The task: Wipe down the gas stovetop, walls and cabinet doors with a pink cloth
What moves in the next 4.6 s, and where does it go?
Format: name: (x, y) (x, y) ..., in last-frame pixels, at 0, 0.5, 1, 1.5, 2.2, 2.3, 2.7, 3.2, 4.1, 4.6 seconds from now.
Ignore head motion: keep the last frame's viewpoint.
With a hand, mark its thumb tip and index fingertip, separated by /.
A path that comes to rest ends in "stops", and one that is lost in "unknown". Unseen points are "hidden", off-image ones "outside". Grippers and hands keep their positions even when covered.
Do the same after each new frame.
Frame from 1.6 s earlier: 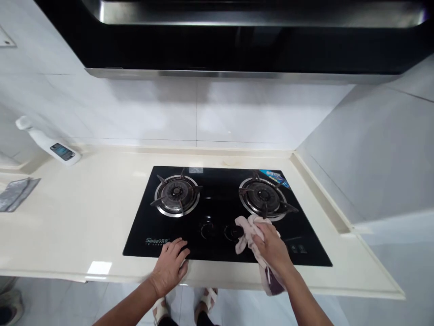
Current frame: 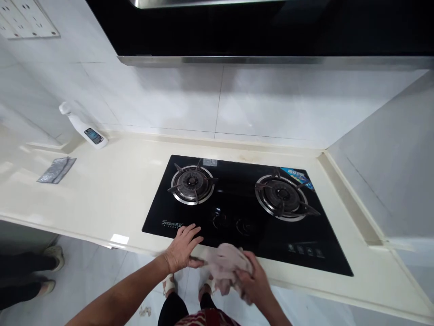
pink cloth: (226, 265) (282, 257) (153, 240) (161, 246) (187, 226) (175, 229) (128, 240) (207, 259) (125, 241) (116, 225)
left hand: (202, 264)/(203, 238) (197, 252)/(202, 240) (147, 268)/(151, 239) (156, 242)/(159, 215) (179, 239)/(181, 222) (168, 242)/(169, 226) (117, 247)/(119, 236) (196, 278)/(199, 263) (118, 248)/(119, 240) (109, 221)/(112, 215)
right hand: (238, 270)/(237, 257) (263, 259)/(281, 256) (141, 248)/(143, 236) (177, 225)/(177, 222) (187, 233)/(190, 218) (177, 236)/(179, 221) (121, 260)/(121, 239) (208, 274)/(207, 258) (137, 251)/(130, 240) (125, 241)/(131, 225)

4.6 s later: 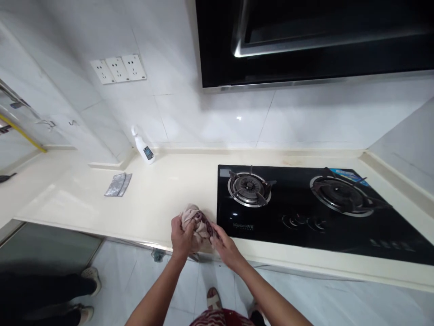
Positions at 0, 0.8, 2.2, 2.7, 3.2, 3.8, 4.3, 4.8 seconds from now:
pink cloth: (197, 225) (204, 196) (197, 191) (185, 175) (132, 222) (175, 200) (167, 226) (115, 218)
left hand: (192, 221)/(188, 217) (215, 205)/(214, 195) (208, 196)/(204, 185) (191, 177)/(189, 170) (138, 226)/(138, 217) (185, 212)/(185, 202) (166, 244)/(169, 228) (123, 222)/(120, 215)
right hand: (211, 239)/(208, 225) (229, 246)/(223, 230) (213, 232)/(209, 218) unknown

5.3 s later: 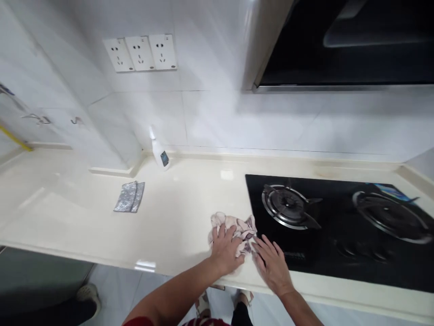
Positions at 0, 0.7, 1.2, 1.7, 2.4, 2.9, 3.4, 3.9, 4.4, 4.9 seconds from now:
pink cloth: (234, 232) (241, 238) (242, 200) (244, 181) (331, 250) (245, 251) outside (338, 260) (225, 260) (315, 277)
left hand: (245, 259)/(243, 242) (205, 246)/(208, 239) (203, 245)/(207, 238) unknown
right hand: (258, 255)/(252, 244) (247, 256)/(242, 246) (236, 210)/(239, 198) (239, 189)/(242, 181) (325, 249)/(330, 239) (238, 267)/(241, 261) outside/(338, 318) (326, 264)/(324, 255) (217, 288)/(212, 269) (325, 294)/(322, 288)

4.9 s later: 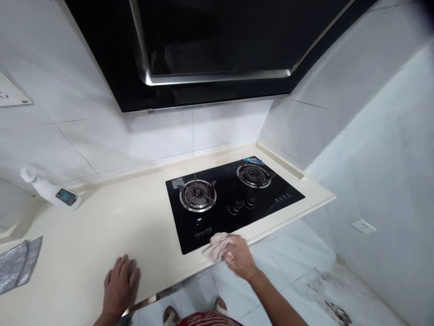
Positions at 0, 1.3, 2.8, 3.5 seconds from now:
pink cloth: (220, 245) (281, 206) hidden (225, 228)
left hand: (133, 269)/(133, 261) (169, 249)/(164, 244) (171, 252)/(167, 246) (171, 254)/(167, 247)
right hand: (226, 254)/(225, 251) (274, 199)/(272, 198) unknown

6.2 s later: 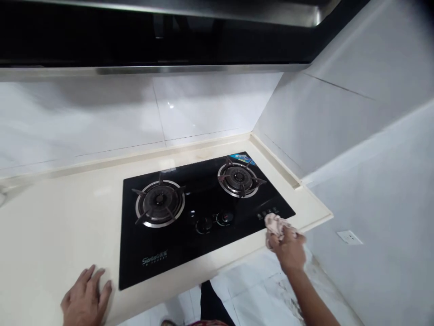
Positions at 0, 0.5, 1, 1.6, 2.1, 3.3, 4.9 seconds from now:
pink cloth: hidden (209, 294) (213, 260) outside outside hidden hidden
left hand: (105, 284)/(103, 273) outside/(86, 311) unknown

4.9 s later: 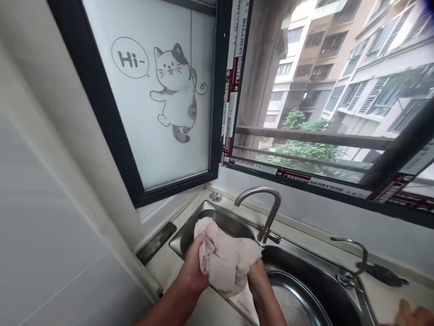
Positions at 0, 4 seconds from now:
pink cloth: (226, 258) (225, 217)
right hand: (239, 250)/(231, 248) (223, 211)/(223, 219)

